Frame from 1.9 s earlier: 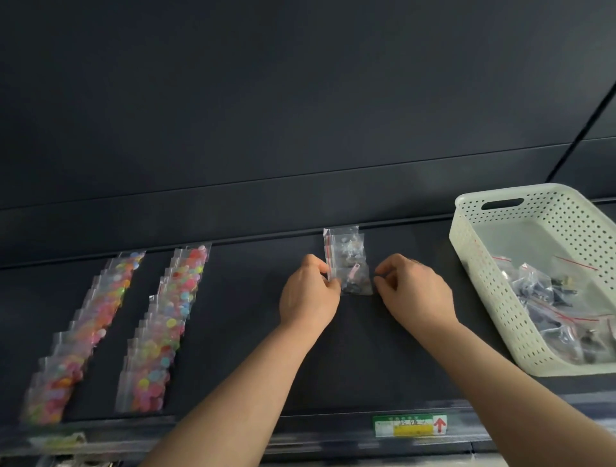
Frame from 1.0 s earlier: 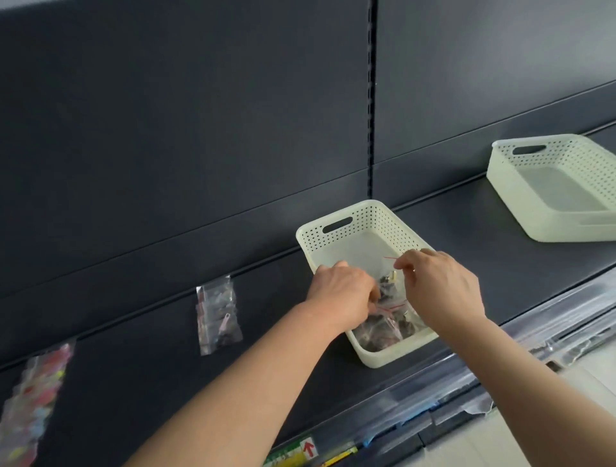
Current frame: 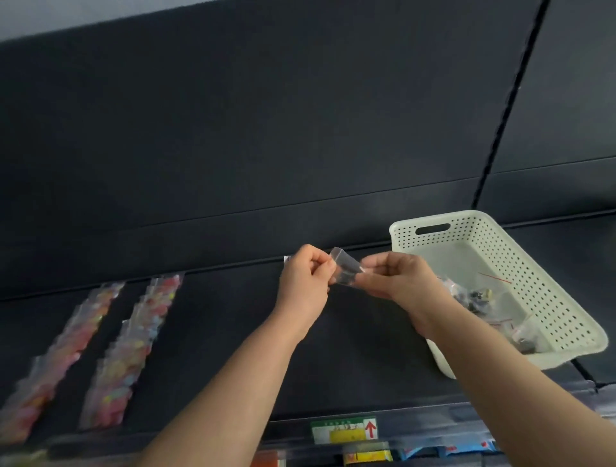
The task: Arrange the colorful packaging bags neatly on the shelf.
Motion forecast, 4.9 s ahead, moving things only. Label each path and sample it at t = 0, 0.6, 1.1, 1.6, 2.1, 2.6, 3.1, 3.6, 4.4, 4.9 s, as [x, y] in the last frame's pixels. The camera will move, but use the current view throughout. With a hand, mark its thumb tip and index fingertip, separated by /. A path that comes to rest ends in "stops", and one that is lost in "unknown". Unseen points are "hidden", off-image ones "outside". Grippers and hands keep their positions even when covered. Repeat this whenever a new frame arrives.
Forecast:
clear zip bag of dark metal parts: [346, 268] [313, 295] [303, 316] [300, 315] [305, 316] [305, 316] [305, 316] hidden hidden hidden
clear zip bag of dark metal parts: hidden hidden hidden hidden hidden hidden hidden [473, 259] [337, 285] [296, 327]
left hand: [328, 260]/[332, 264] [291, 289]/[296, 292] [289, 313]/[290, 317] [284, 310]/[280, 312] [301, 286]/[302, 283] [432, 275]/[438, 270] [455, 281]/[458, 273] [454, 248]/[455, 240] [324, 281]/[319, 270] [293, 321]/[287, 327]
right hand: [353, 281]/[360, 270] [324, 291]/[318, 294] [318, 313]/[316, 300] [310, 308]/[327, 286] [345, 281]/[340, 276] [495, 272]/[475, 264] [534, 280]/[508, 270] [483, 257]/[484, 245] [352, 283]/[354, 266] [312, 320]/[321, 302]

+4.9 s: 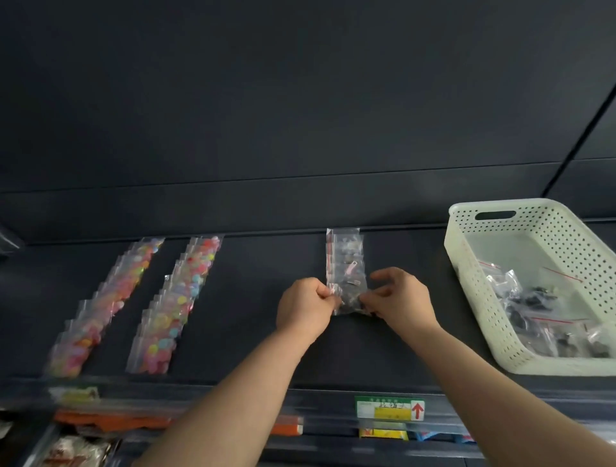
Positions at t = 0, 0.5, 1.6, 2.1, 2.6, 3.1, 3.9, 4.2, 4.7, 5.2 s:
clear zip bag of dark metal parts: [349, 300] [347, 296] [385, 305] [385, 305] hidden hidden hidden hidden hidden hidden
clear zip bag of bluish metal parts: hidden hidden hidden [602, 271] [440, 275] [385, 285] [349, 313] [351, 314] [359, 317] [367, 320]
left hand: [340, 295]/[333, 300] [336, 286]/[318, 279] outside/[597, 317] [545, 262]/[548, 262] [401, 263]/[406, 267] [361, 282]/[364, 283] [329, 312]/[323, 320] [338, 298]/[324, 298] [475, 280]/[476, 273] [565, 283]/[567, 276]
right hand: [361, 296]/[371, 278] [366, 278]/[372, 270] outside/[615, 276] outside/[590, 247] [452, 258]/[443, 273] [392, 284]/[389, 287] [357, 299]/[373, 291] [363, 292]/[378, 284] [520, 281]/[511, 283] outside

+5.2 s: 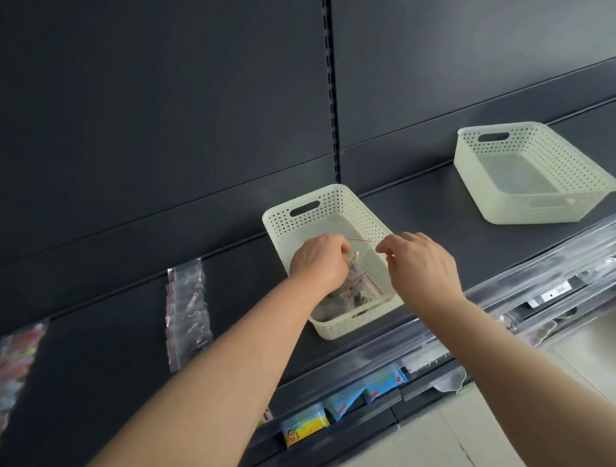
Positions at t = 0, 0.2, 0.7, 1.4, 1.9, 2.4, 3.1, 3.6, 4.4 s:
white perforated basket with small bags: [337, 260] [337, 260] [337, 260] [337, 260] [337, 260] [337, 260] [337, 260] [339, 260] [379, 238]
clear zip bag with gold metal parts: [357, 256] [357, 256] [349, 247] [206, 293] [170, 329] [173, 355] [195, 363] stops
left hand: [345, 251]/[350, 243] [339, 236]/[341, 228] [341, 226]/[344, 228] [188, 293]/[194, 292] [158, 327]/[161, 325] [160, 355]/[163, 355] [182, 347]/[160, 344] [293, 272]/[282, 265] [386, 257]/[383, 249]
right hand: [397, 250]/[377, 242] [397, 248]/[380, 240] [389, 246]/[378, 239] [234, 275]/[230, 283] [187, 306]/[179, 312] [179, 348]/[191, 334] [214, 333]/[215, 316] [339, 260]/[323, 256] [426, 228]/[405, 221]

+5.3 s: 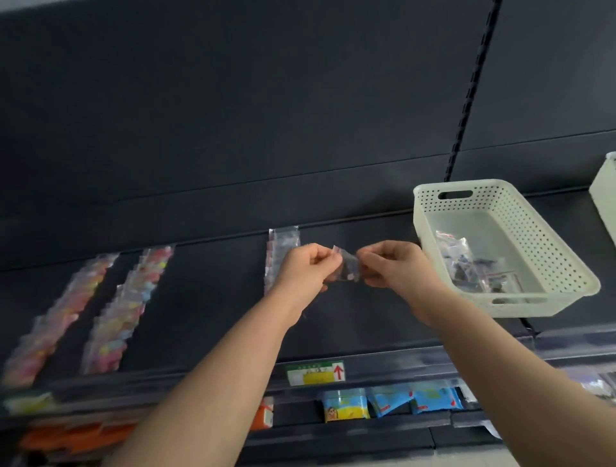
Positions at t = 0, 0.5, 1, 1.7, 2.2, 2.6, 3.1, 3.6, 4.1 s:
clear zip bag of dark metal parts: [345, 266] [282, 306] [276, 322] hidden hidden [300, 323] hidden hidden hidden
clear zip bag of dark metal parts: hidden hidden hidden hidden hidden hidden [451, 237] [357, 266] [286, 314]
left hand: [336, 252]/[340, 257] [282, 303]/[280, 298] [278, 323]/[263, 318] [348, 271]/[349, 266] [488, 250]/[495, 249] [496, 247]/[496, 256] [437, 227]/[446, 231] [339, 259]/[349, 263] [272, 312]/[274, 314]
right hand: [361, 255]/[358, 261] [289, 307]/[301, 285] [288, 321]/[305, 290] [392, 270]/[383, 267] [562, 257]/[540, 249] [550, 257]/[535, 248] [467, 227]/[457, 230] [366, 267]/[363, 262] [297, 311]/[298, 306]

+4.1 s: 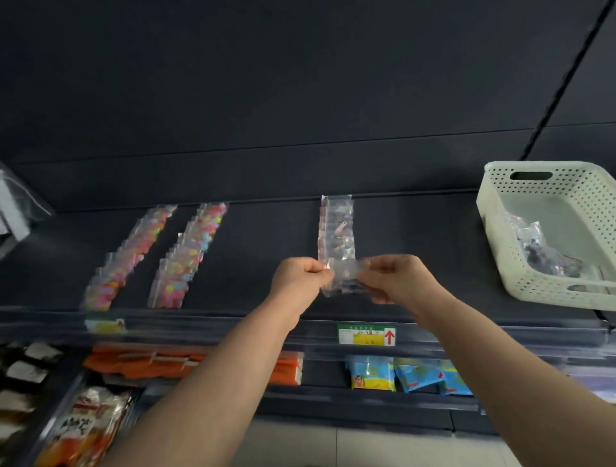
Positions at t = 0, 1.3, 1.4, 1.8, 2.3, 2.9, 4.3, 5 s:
clear zip bag of dark metal parts: [346, 274] hidden hidden hidden hidden hidden [348, 299] [348, 299]
clear zip bag of dark metal parts: hidden hidden hidden hidden [535, 191] [428, 207] [408, 201] [405, 198]
left hand: [332, 271]/[333, 273] [509, 228]/[510, 226] [535, 227]/[545, 227] [547, 243]/[555, 248] [534, 186]/[536, 186] [415, 207]/[418, 205] [400, 196]/[393, 197] [551, 211]/[552, 210]
right hand: [358, 273]/[357, 268] [609, 245]/[576, 229] outside/[603, 229] outside/[605, 231] [591, 194]/[571, 186] [457, 193]/[444, 202] [429, 190]/[425, 185] [614, 215]/[590, 211]

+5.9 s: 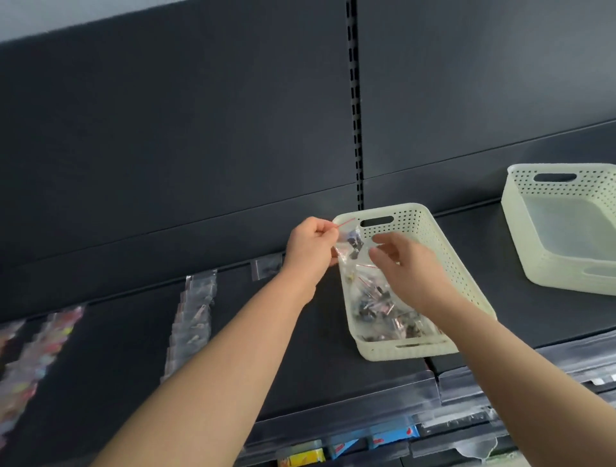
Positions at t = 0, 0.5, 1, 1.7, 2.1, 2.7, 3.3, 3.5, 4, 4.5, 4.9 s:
clear zip bag of dark metal parts: [349, 240] [268, 267] [267, 278] [274, 275] [270, 273] stops
clear zip bag of dark metal parts: hidden hidden hidden hidden hidden hidden hidden [366, 252] [275, 261] [263, 291] [268, 287]
left hand: [332, 231]/[339, 232] [251, 262]/[254, 261] [245, 276]/[248, 275] [257, 275]/[250, 276] [248, 265]/[244, 266] [351, 256]/[356, 252] [361, 270]/[371, 274] [350, 239]/[359, 244] [255, 256]/[263, 256] [241, 287]/[247, 286] [252, 287]/[254, 292]
right hand: [372, 249]/[372, 236] [282, 272]/[278, 271] [264, 292]/[270, 283] [279, 267]/[289, 258] [284, 260]/[281, 258] [402, 248]/[391, 246] [427, 262]/[411, 259] [406, 240]/[394, 235] [287, 256]/[284, 262] [270, 282]/[271, 289] [280, 282]/[283, 274]

